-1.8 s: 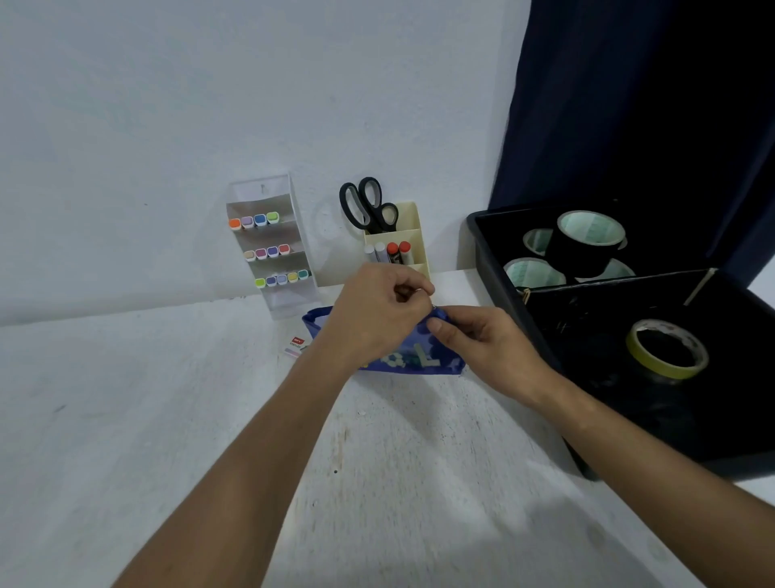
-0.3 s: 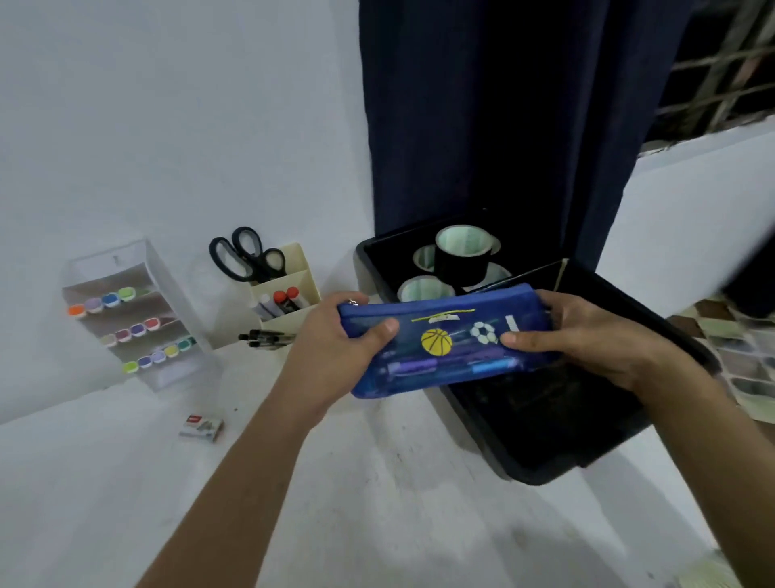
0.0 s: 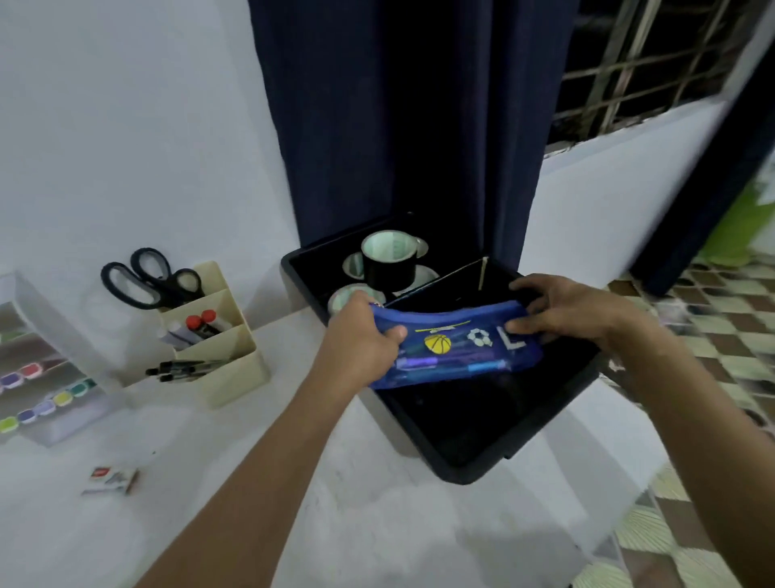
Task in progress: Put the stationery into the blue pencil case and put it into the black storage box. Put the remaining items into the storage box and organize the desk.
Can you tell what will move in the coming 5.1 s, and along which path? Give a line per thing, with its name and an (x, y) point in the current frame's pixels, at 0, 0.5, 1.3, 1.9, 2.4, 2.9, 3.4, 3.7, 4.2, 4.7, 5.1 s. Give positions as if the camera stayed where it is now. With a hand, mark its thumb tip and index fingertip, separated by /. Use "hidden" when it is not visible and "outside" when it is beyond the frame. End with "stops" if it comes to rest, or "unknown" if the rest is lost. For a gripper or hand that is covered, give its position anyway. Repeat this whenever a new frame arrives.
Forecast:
blue pencil case: (453, 344) (476, 390) (479, 401) (491, 375) stops
small blue-green box: hidden hidden hidden hidden outside outside (40, 571) (35, 574) (23, 461) (50, 434) (56, 426)
small red and white box: (110, 480) (110, 480) (110, 480) (110, 480) (110, 480) (129, 478) (146, 476) (146, 475) (79, 425) (84, 416) (86, 414)
left hand: (402, 322)/(380, 305) (414, 374)/(414, 368) (473, 425)/(433, 386) (423, 356)/(408, 333) (81, 470)/(68, 451) outside/(112, 579) (102, 570)/(55, 513) (90, 560)/(11, 555) (56, 448)/(33, 452) (66, 427)/(60, 420) (51, 431)/(63, 420)
right hand: (503, 332)/(501, 292) (535, 347)/(509, 336) (486, 381)/(506, 364) (457, 356)/(463, 322) (129, 458)/(103, 437) (138, 485)/(59, 487) (160, 500)/(120, 453) (131, 523)/(154, 456) (79, 441)/(88, 415) (83, 428)/(92, 405) (100, 415)/(95, 412)

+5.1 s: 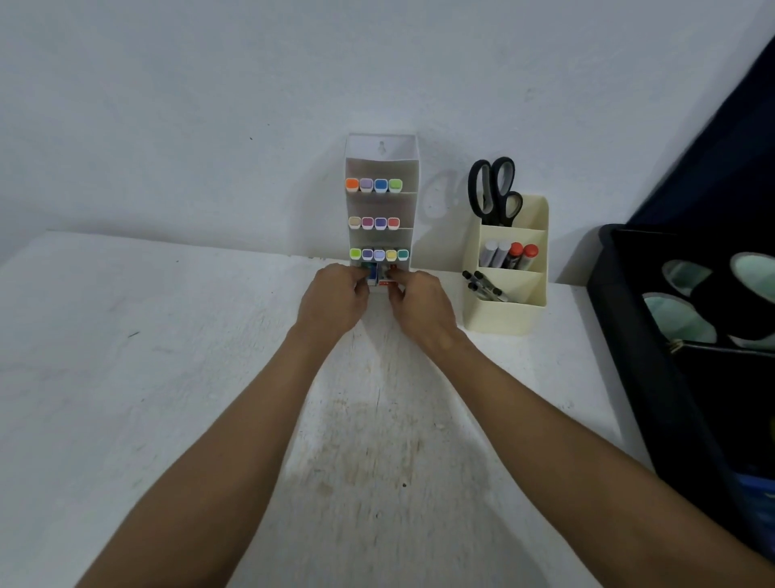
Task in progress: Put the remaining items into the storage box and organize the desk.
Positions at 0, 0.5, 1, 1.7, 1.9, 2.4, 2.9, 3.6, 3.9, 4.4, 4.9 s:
clear tiered marker holder: (381, 212) (381, 212) (381, 212) (381, 212) (381, 212) (376, 211) (405, 212) (414, 213) (414, 213) (413, 221) (413, 221)
cream desk organizer with scissors and pens: (507, 264) (507, 264) (507, 264) (507, 264) (507, 264) (506, 267) (474, 262) (471, 263) (474, 263) (466, 263) (466, 263)
black storage box: (702, 376) (702, 376) (702, 376) (702, 376) (702, 376) (702, 376) (702, 376) (702, 376) (702, 376) (702, 376) (680, 378)
left hand: (362, 273)/(366, 269) (362, 275)/(370, 273) (367, 283)/(368, 266) (371, 235)/(353, 222) (419, 237)/(332, 186) (423, 236)/(359, 205) (448, 239)/(392, 209) (452, 241)/(400, 217) (440, 245)/(389, 222) (705, 291)/(652, 225) outside
right hand: (394, 282)/(387, 276) (394, 277)/(390, 282) (398, 282)/(391, 278) (467, 228)/(453, 231) (539, 228)/(530, 212) (536, 251)/(517, 248) (514, 248)/(496, 242) (516, 244)/(496, 242) (519, 239)/(519, 239) outside outside

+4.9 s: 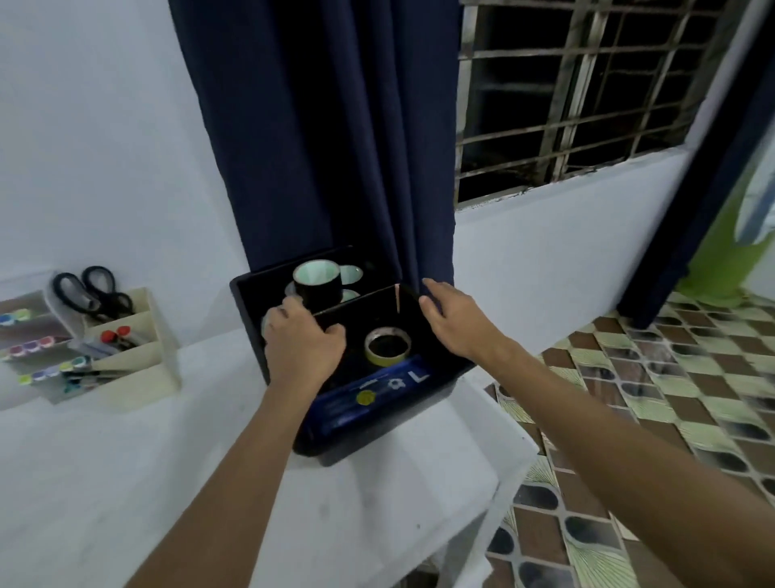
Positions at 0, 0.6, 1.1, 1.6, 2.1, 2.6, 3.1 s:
black storage box: (354, 346) (335, 343) (301, 359) (286, 364) (278, 367) stops
left hand: (335, 325)/(297, 302) (295, 410)/(274, 393) (233, 439)/(214, 410) (204, 448)/(186, 422) (190, 456)/(174, 432) (187, 458)/(169, 430) (187, 455)/(175, 457)
right hand: (424, 299)/(427, 281) (440, 338)/(436, 318) (404, 356)/(399, 341) (381, 365)/(379, 348) (373, 369)/(373, 343) (368, 372)/(369, 348) (362, 366)/(364, 357)

